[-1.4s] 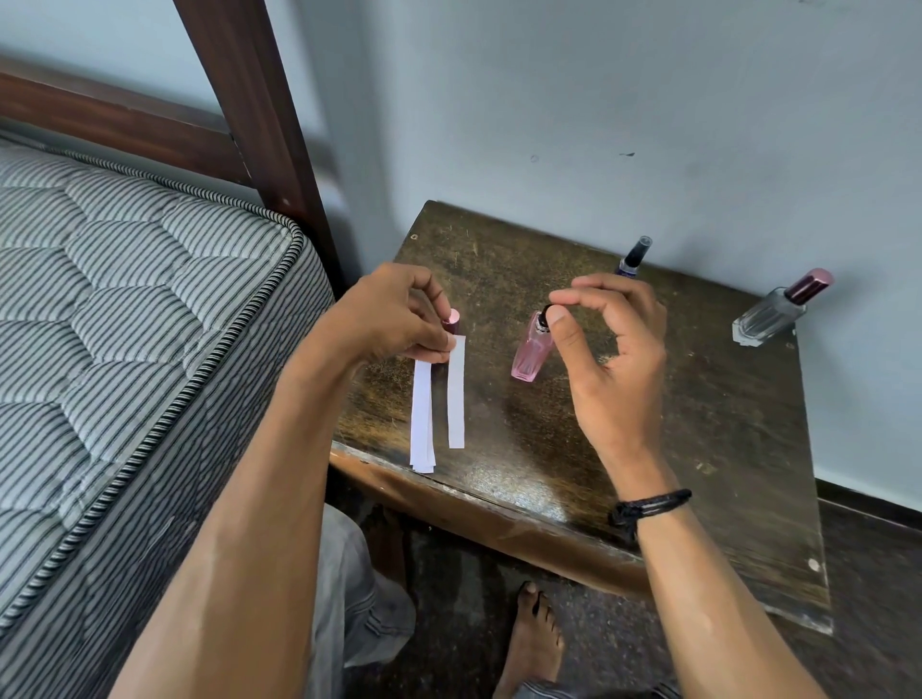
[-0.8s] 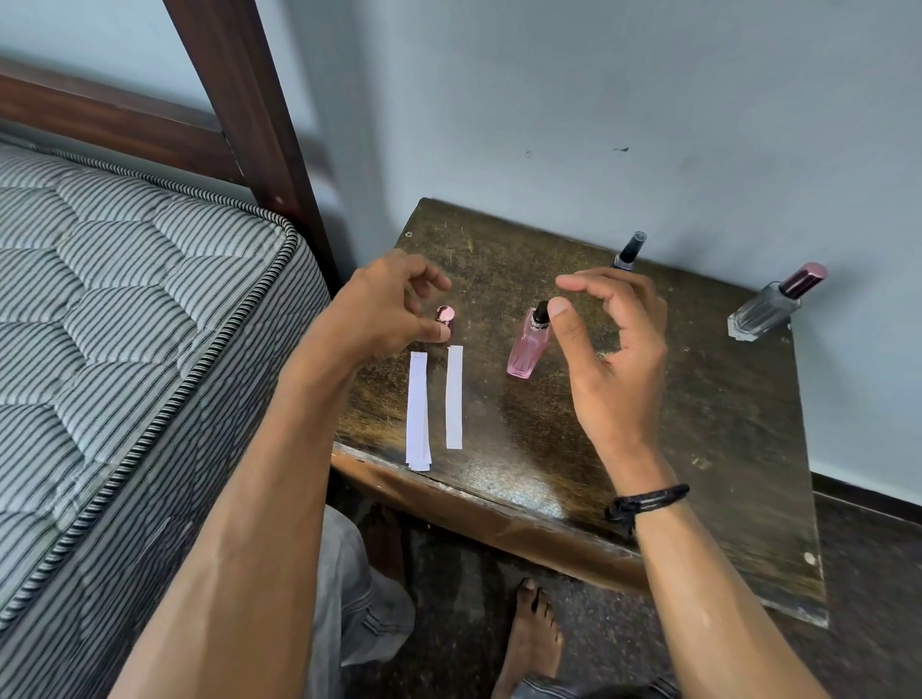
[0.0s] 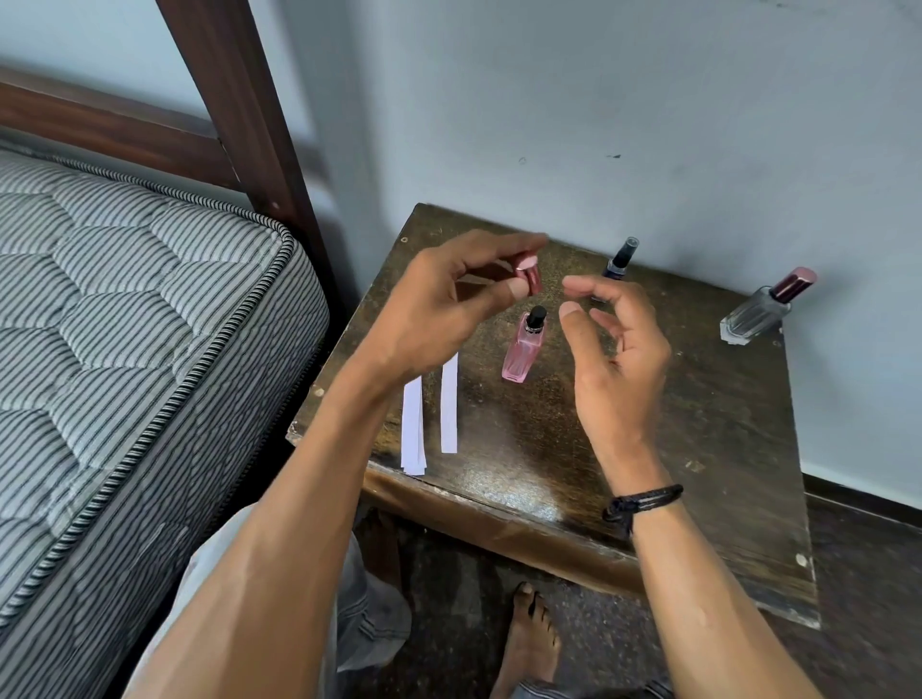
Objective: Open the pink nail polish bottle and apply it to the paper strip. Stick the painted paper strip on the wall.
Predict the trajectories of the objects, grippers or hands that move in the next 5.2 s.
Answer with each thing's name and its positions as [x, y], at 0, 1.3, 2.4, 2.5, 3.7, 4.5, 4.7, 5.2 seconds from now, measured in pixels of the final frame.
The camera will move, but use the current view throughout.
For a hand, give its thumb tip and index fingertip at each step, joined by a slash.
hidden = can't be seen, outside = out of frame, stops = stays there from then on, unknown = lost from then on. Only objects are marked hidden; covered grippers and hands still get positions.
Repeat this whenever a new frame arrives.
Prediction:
pink glass bottle: [521, 353] [521, 353] [558, 347] stops
metallic pink bottle cap: [527, 272] [535, 315] [578, 312] stops
white paper strip: [449, 404] [449, 404] [449, 404] [449, 404] [450, 412] [461, 332] [441, 304] [378, 278]
left hand: [524, 287]/[538, 238] [533, 334]/[540, 302] [453, 345]/[452, 327] [456, 363]/[460, 341] [458, 370]/[461, 364] [477, 285]/[493, 264] [464, 260]/[470, 197] [425, 221]/[409, 166]
right hand: [567, 309]/[570, 288] [546, 319]/[546, 310] [544, 350]/[578, 277] [545, 353]/[583, 275] [606, 323]/[628, 300] [598, 293]/[594, 283] [492, 242]/[488, 219] [436, 204]/[433, 200]

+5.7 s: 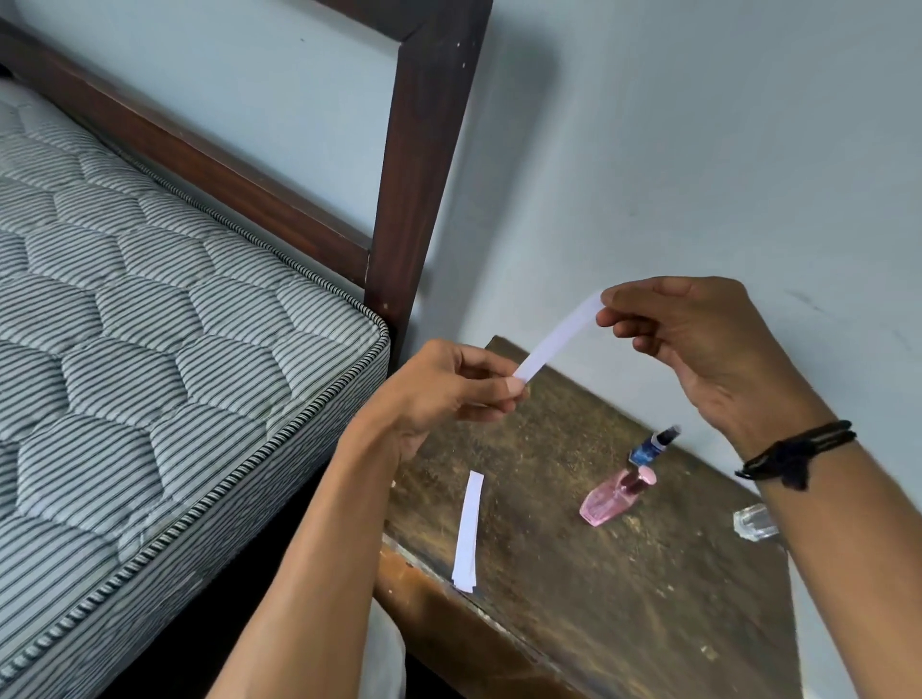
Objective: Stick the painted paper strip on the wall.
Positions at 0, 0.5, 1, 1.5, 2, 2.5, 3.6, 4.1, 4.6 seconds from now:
white paper strip: [558, 337] [562, 344] [560, 366] [586, 350] [587, 342] [555, 344] [532, 401] [528, 407] [528, 409]
left hand: [517, 389]/[521, 385] [527, 401]/[529, 398] [537, 403]/[538, 401] [539, 401]/[540, 394] [537, 396]/[535, 393] [524, 398]/[522, 398] [504, 419]/[512, 418] [505, 434]/[516, 427] [504, 443]/[513, 432]
right hand: [607, 298]/[607, 303] [605, 304]/[605, 308] [584, 336]/[584, 344] [636, 314]/[633, 325] [638, 299]/[633, 302] [590, 303]/[588, 310] [549, 378]/[548, 381] [542, 384]/[540, 387] [539, 388]/[540, 390]

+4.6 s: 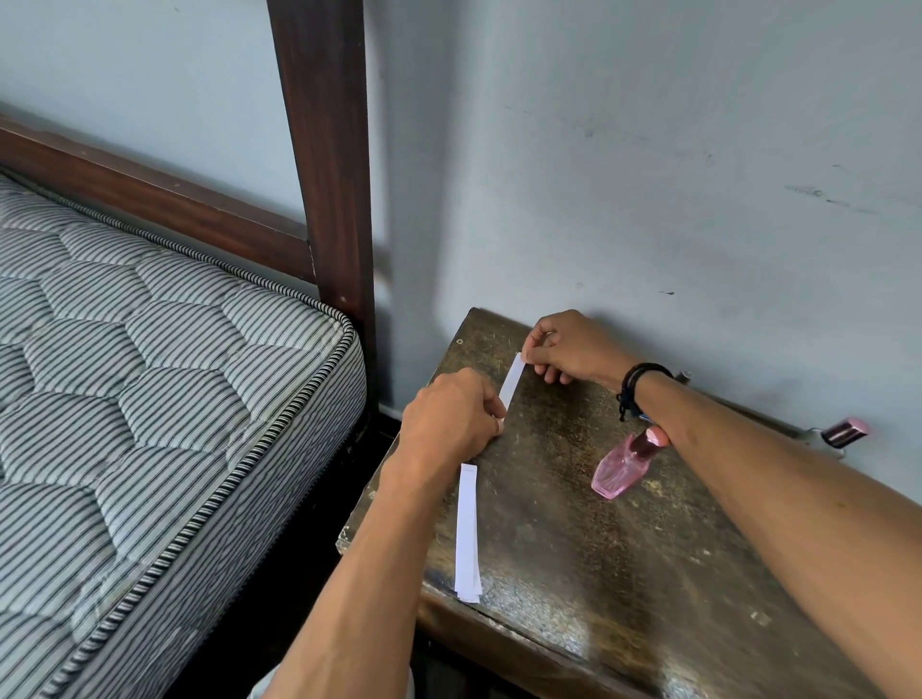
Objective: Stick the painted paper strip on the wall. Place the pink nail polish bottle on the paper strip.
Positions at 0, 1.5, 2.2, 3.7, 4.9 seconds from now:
pink glass bottle: [618, 471] [623, 467] [608, 459] [533, 334] [529, 338]
metallic pink bottle cap: [648, 441] [648, 438] [629, 430] [547, 304] [543, 308]
left hand: [496, 425]/[504, 411] [553, 443]/[569, 421] [591, 459]/[596, 434] [492, 380]/[522, 317] [499, 382]/[519, 326]
right hand: [528, 356]/[529, 358] [607, 481]/[620, 445] [592, 475]/[605, 439] [530, 340]/[540, 318] [530, 348]/[539, 327]

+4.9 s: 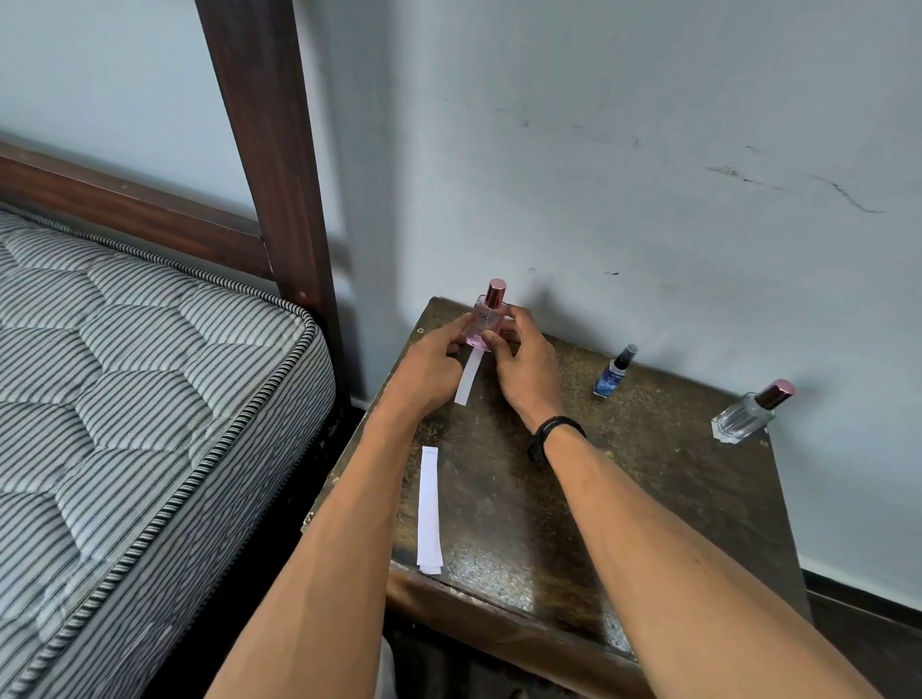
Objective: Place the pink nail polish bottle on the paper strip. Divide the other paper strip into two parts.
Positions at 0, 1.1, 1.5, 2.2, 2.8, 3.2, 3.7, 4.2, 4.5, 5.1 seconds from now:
stack of white paper strips: [428, 509] [428, 509] [428, 509] [437, 521] [454, 529] [446, 544] [443, 535] [439, 538] [423, 515] [456, 552]
white paper strip: hidden hidden hidden [435, 501] [459, 471] [472, 462] [484, 458] [489, 459] [555, 435] [523, 451]
left hand: [457, 366]/[475, 312] [401, 454]/[419, 432] [395, 508]/[418, 449] [419, 498]/[432, 446] [448, 479]/[446, 448] [444, 484]/[451, 461] [450, 464]/[448, 460] [451, 454]/[450, 463] [417, 442]/[419, 443] [492, 437]/[492, 451]
right hand: [487, 333]/[495, 312] [446, 523]/[441, 506] [411, 559]/[424, 494] [425, 506]/[430, 494] [453, 483]/[449, 473] [478, 474]/[474, 465] [505, 459]/[498, 454] [514, 460]/[505, 463] [580, 440]/[574, 439] [530, 456]/[525, 442]

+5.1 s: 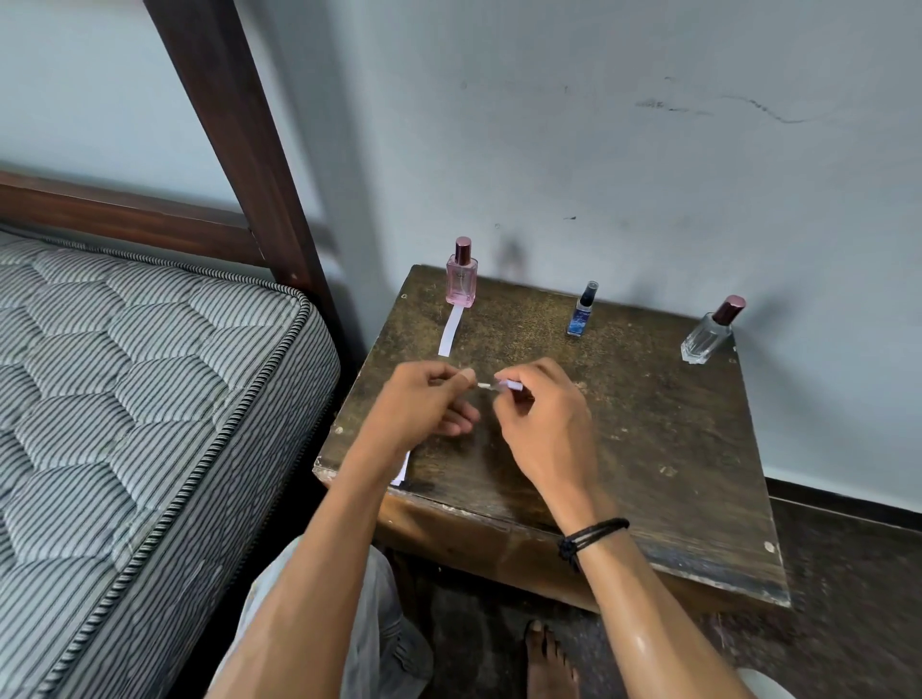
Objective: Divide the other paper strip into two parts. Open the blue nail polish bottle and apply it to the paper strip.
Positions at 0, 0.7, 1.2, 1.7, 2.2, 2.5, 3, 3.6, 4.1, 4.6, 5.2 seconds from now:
white paper strip: [496, 385] [469, 387] [469, 382] [471, 386] [476, 403] [496, 412] [491, 417] stops
small blue bottle: [579, 319] [579, 319] [579, 319] [579, 319] [579, 319] [579, 319] [579, 319] [579, 319] [579, 319] [582, 302] [532, 352]
small clear bottle cap: [589, 293] [589, 293] [589, 293] [589, 293] [589, 293] [589, 293] [589, 293] [589, 293] [589, 293] [591, 290] [526, 318]
left hand: [467, 376]/[470, 389] [459, 372]/[463, 348] [463, 370]/[454, 334] [464, 359]/[466, 353] [478, 366]/[480, 359] [503, 373]/[508, 371] [494, 379]/[496, 379] [492, 382]/[489, 371] [527, 338]/[525, 329] [606, 310]/[596, 294] [544, 325]/[542, 324]
right hand: [501, 389]/[496, 377] [475, 429]/[482, 382] [496, 390]/[481, 396] [477, 414]/[477, 421] [465, 425]/[477, 446] [478, 432]/[500, 445] [478, 437]/[511, 438] [480, 428]/[512, 433] [516, 400]/[535, 408] [559, 402]/[573, 399] [543, 387]/[565, 375]

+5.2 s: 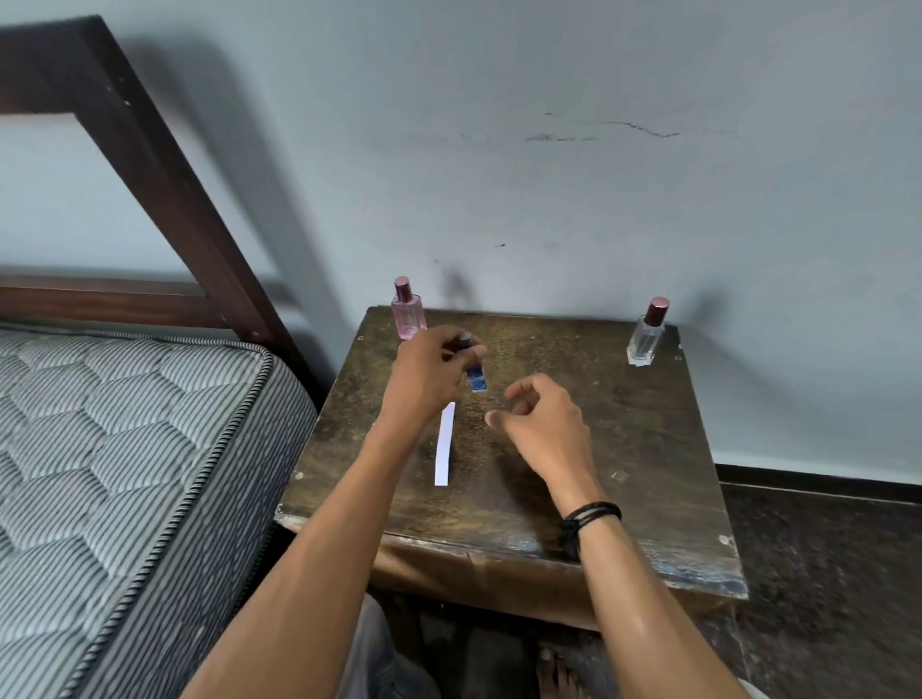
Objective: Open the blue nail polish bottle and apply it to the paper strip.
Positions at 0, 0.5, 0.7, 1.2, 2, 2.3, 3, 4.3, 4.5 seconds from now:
small blue bottle: [475, 376] [460, 405] [450, 414] [443, 413] [465, 432] [464, 416] [482, 414] [481, 443] [474, 448]
small clear bottle cap: [464, 344] [446, 394] [432, 401] [424, 397] hidden hidden hidden hidden hidden
left hand: [480, 349]/[480, 349] [440, 375]/[455, 388] [428, 378]/[447, 396] [422, 375]/[437, 396] [348, 354]/[355, 356] [403, 370]/[411, 372] [410, 418]/[418, 409] [440, 470]/[452, 411] [440, 470]/[452, 410]
right hand: [487, 409]/[507, 395] [444, 410]/[457, 394] [437, 420]/[442, 399] [434, 419]/[432, 394] [449, 428]/[445, 405] [453, 408]/[450, 381] [475, 406]/[471, 358] [455, 444]/[448, 415] [449, 448]/[444, 418]

